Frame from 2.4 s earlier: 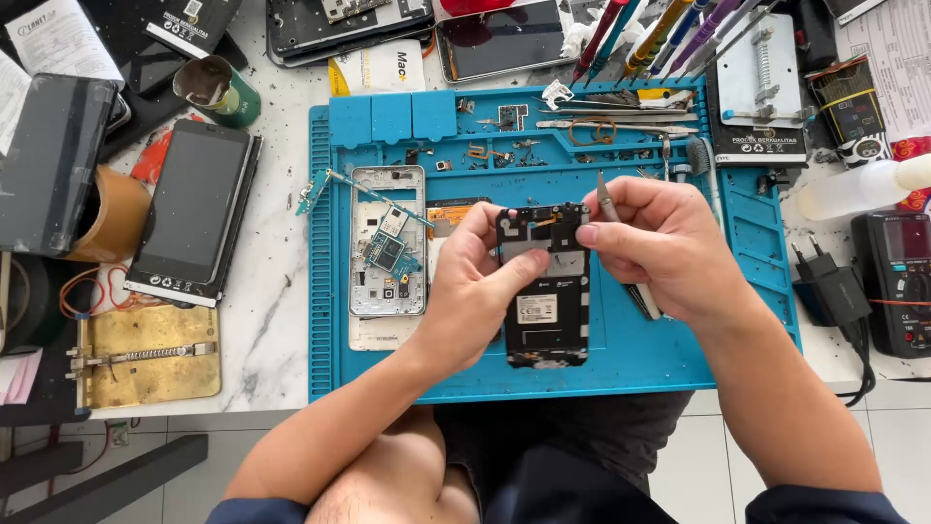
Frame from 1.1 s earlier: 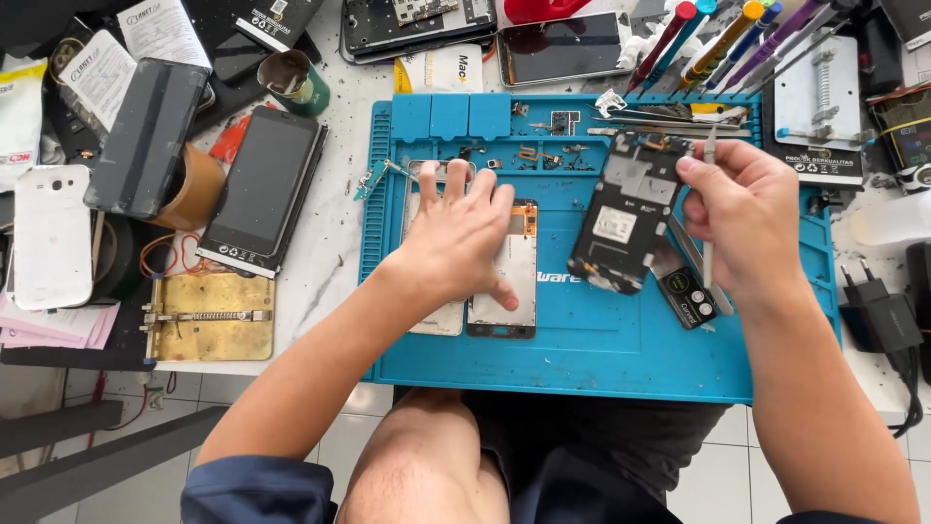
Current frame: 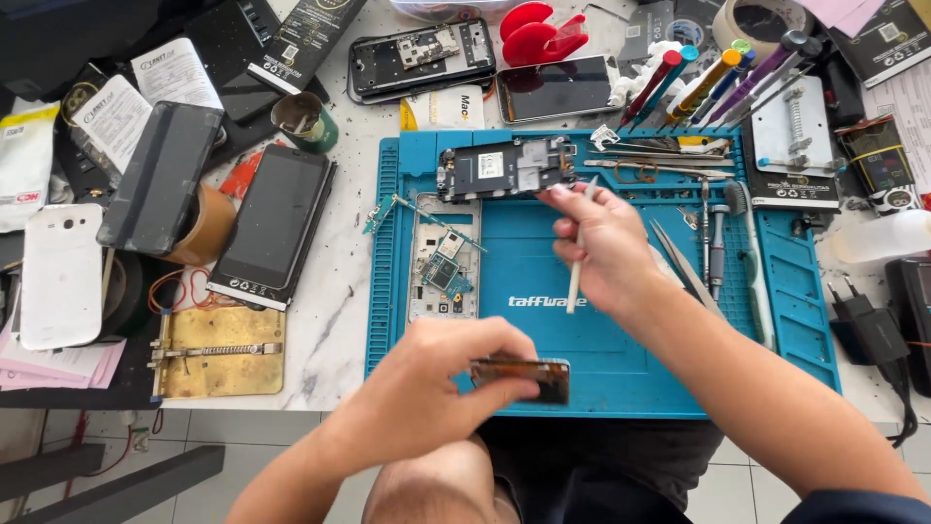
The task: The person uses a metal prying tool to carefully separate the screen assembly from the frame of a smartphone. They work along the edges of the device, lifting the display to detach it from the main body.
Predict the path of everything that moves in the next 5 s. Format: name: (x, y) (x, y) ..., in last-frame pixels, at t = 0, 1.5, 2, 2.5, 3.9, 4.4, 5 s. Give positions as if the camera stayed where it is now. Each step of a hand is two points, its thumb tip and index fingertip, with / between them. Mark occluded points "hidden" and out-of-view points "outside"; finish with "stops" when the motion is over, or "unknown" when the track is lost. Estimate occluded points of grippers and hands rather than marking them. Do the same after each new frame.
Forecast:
black phone midframe: (506, 169) (481, 174) stops
screen assembly with orange flex cable: (521, 380) (595, 268) (601, 258) (612, 273) (624, 265) (621, 271) (611, 262)
slim metal prying blade: (580, 247) (662, 268) (666, 261) (683, 277) (690, 273) (687, 279) (680, 281)
right hand: (554, 190)/(573, 193) (615, 269)/(627, 270) (620, 264)/(629, 269) (632, 278)/(634, 265) (645, 258)/(645, 245) (642, 265)/(640, 254) (636, 271)/(654, 257)

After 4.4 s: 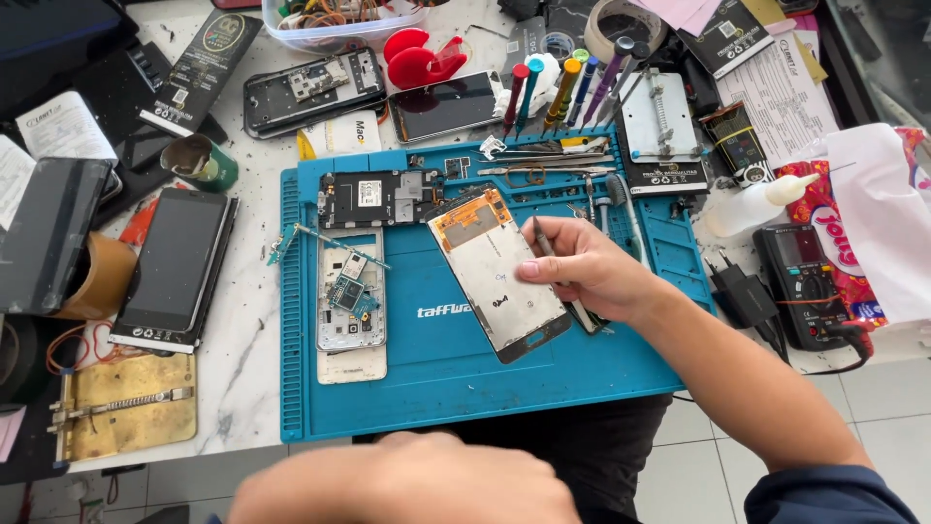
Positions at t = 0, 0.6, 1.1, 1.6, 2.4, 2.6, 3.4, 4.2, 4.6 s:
screen assembly with orange flex cable: (498, 275) (492, 268) (479, 290) (474, 300) (475, 311) (481, 327) (475, 330) (476, 337) (489, 320)
slim metal prying blade: (560, 275) (558, 278) (554, 288) (563, 259) (578, 256) (574, 266) (572, 264) (580, 267) (584, 273)
right hand: (516, 267)/(518, 257) (516, 274)/(534, 258) (511, 282)/(518, 282) (509, 281)/(514, 257) (538, 239)/(527, 223) (539, 267)/(527, 264) (527, 268)/(523, 266) (539, 287)/(527, 283) (541, 293)/(535, 292)

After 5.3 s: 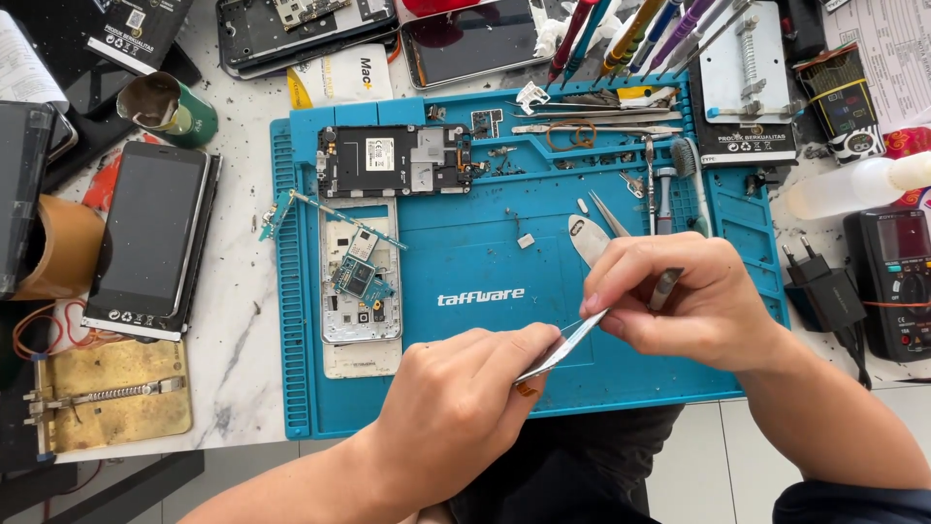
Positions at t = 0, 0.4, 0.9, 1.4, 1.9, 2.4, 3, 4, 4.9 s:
screen assembly with orange flex cable: (556, 351) (568, 340) (572, 340) (540, 364) (544, 343) (560, 338) (537, 382) (531, 327) (488, 397)
slim metal prying blade: (662, 293) (665, 291) (668, 291) (670, 297) (661, 288) (665, 286) (676, 295) (635, 313) (641, 304)
left hand: (541, 357)/(550, 339) (533, 335)/(555, 322) (529, 336)/(559, 325) (561, 363)/(563, 327) (558, 358)/(563, 315) (562, 355)/(559, 303) (561, 364)/(570, 329) (544, 347)/(528, 341) (529, 360)/(536, 335)
right hand: (597, 316)/(593, 315) (603, 302)/(597, 295) (606, 306)/(601, 295) (619, 323)/(612, 309) (608, 307)/(595, 296) (607, 303)/(599, 296) (623, 325)/(605, 313) (583, 285)/(586, 279) (574, 338)/(582, 312)

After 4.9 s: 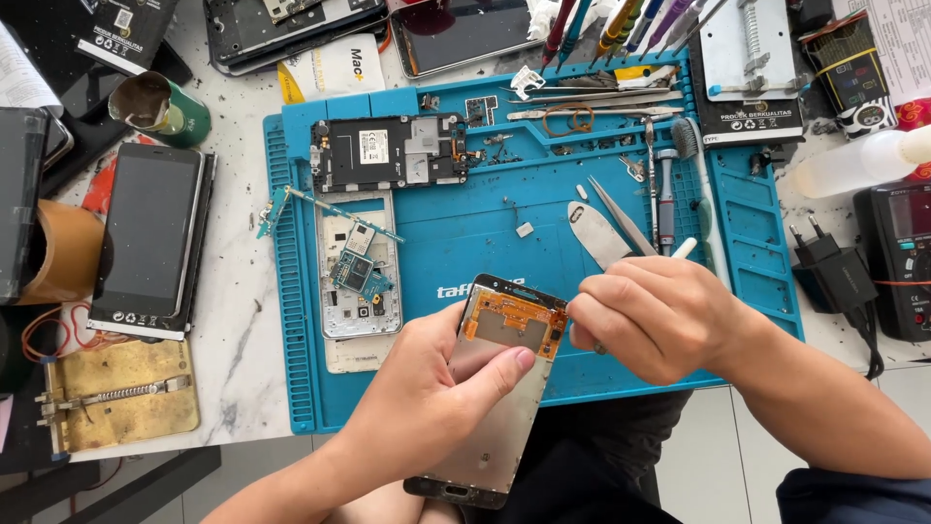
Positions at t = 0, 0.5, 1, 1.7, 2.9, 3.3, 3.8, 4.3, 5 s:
screen assembly with orange flex cable: (489, 390) (480, 394) (480, 386) (480, 403) (473, 398) (455, 367) (460, 327) (506, 294) (489, 306)
slim metal prying blade: (643, 293) (611, 322) (633, 296) (621, 306) (629, 305) (638, 313) (656, 260) (662, 233) (648, 195)
left hand: (529, 352)/(536, 327) (521, 353)/(535, 323) (516, 345)/(530, 317) (525, 362)/(539, 334) (523, 356)/(535, 335) (509, 330)/(532, 317) (526, 291)/(536, 283) (540, 261)/(554, 229) (508, 272)/(515, 252)
right hand: (575, 329)/(583, 302) (573, 312)/(575, 301) (565, 329)/(562, 301) (570, 326)/(570, 315) (566, 330)/(573, 313) (586, 309)/(575, 289) (587, 276)/(587, 257) (599, 216)/(587, 198) (631, 179)/(631, 175)

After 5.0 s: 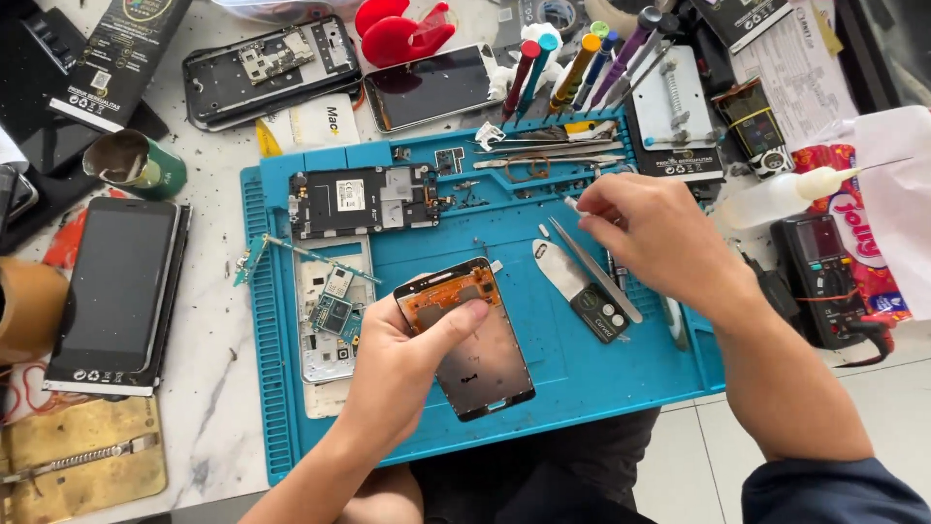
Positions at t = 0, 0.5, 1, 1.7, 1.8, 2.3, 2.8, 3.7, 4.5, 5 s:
screen assembly with orange flex cable: (465, 339) (485, 350) (483, 337) (488, 339) (487, 339) (484, 336) (483, 333) (476, 326) (483, 323) (480, 348)
slim metal prying blade: (599, 233) (572, 234) stops
metal tweezers: (598, 272) (597, 260) (592, 286) (605, 270) (604, 267) (621, 251) (624, 260) (597, 281) (608, 283) (602, 289)
left hand: (482, 307)/(486, 288) (504, 313)/(512, 305) (509, 330)/(509, 289) (512, 329)/(518, 293) (512, 327)/(518, 294) (508, 324)/(497, 306) (507, 323)/(496, 307) (503, 325)/(489, 305) (510, 322)/(505, 308) (509, 330)/(500, 309)
right hand: (584, 219)/(584, 215) (570, 249)/(588, 257) (568, 304)/(553, 282) (561, 289)/(552, 281) (565, 282)/(551, 281) (578, 292)/(557, 286) (572, 305)/(555, 291) (553, 299)/(544, 295) (561, 302)/(547, 301) (554, 311)/(547, 309)

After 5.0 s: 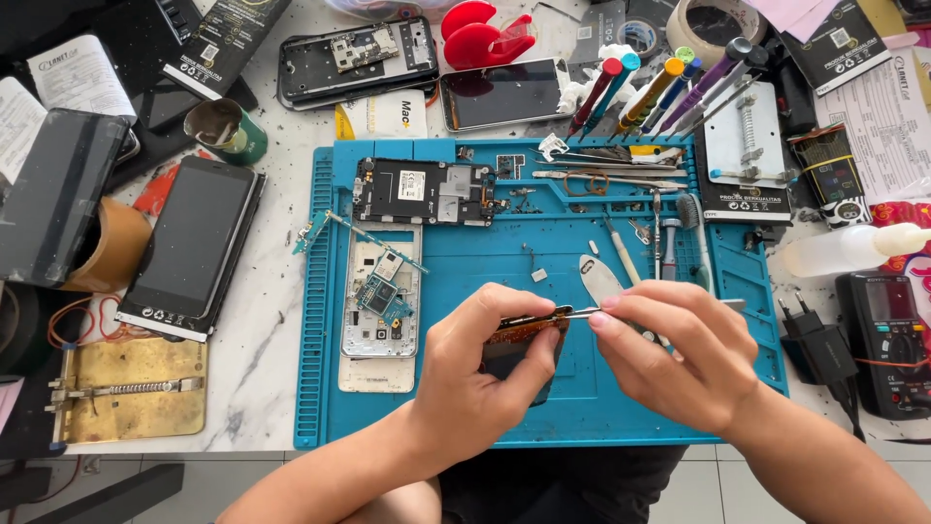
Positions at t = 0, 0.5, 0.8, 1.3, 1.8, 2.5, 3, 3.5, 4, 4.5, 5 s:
screen assembly with orange flex cable: (524, 346) (526, 327) (530, 327) (527, 327) (540, 329) (543, 339) (548, 334) (550, 327) (559, 339) (555, 343) (595, 367)
metal tweezers: (655, 309) (670, 307) (660, 312) (658, 308) (668, 323) (668, 331) (673, 329) (672, 328) (669, 323) (652, 323) (659, 289)
left hand: (555, 334)/(549, 311) (552, 328)/(550, 307) (554, 329)/(551, 307) (555, 329)/(549, 310) (556, 334)/(563, 318) (565, 345)/(569, 331) (570, 343)/(575, 315) (560, 335)/(576, 324) (554, 325)/(562, 320) (539, 321)/(548, 318) (453, 255)/(473, 287)
right hand: (601, 322)/(595, 320) (607, 323)/(612, 321) (604, 319)/(612, 316) (611, 314)/(604, 308) (620, 332)/(608, 319) (622, 340)/(610, 331) (613, 341)/(608, 329) (608, 338)/(607, 327) (615, 328)/(616, 317) (601, 339)/(596, 303) (629, 301)/(624, 292)

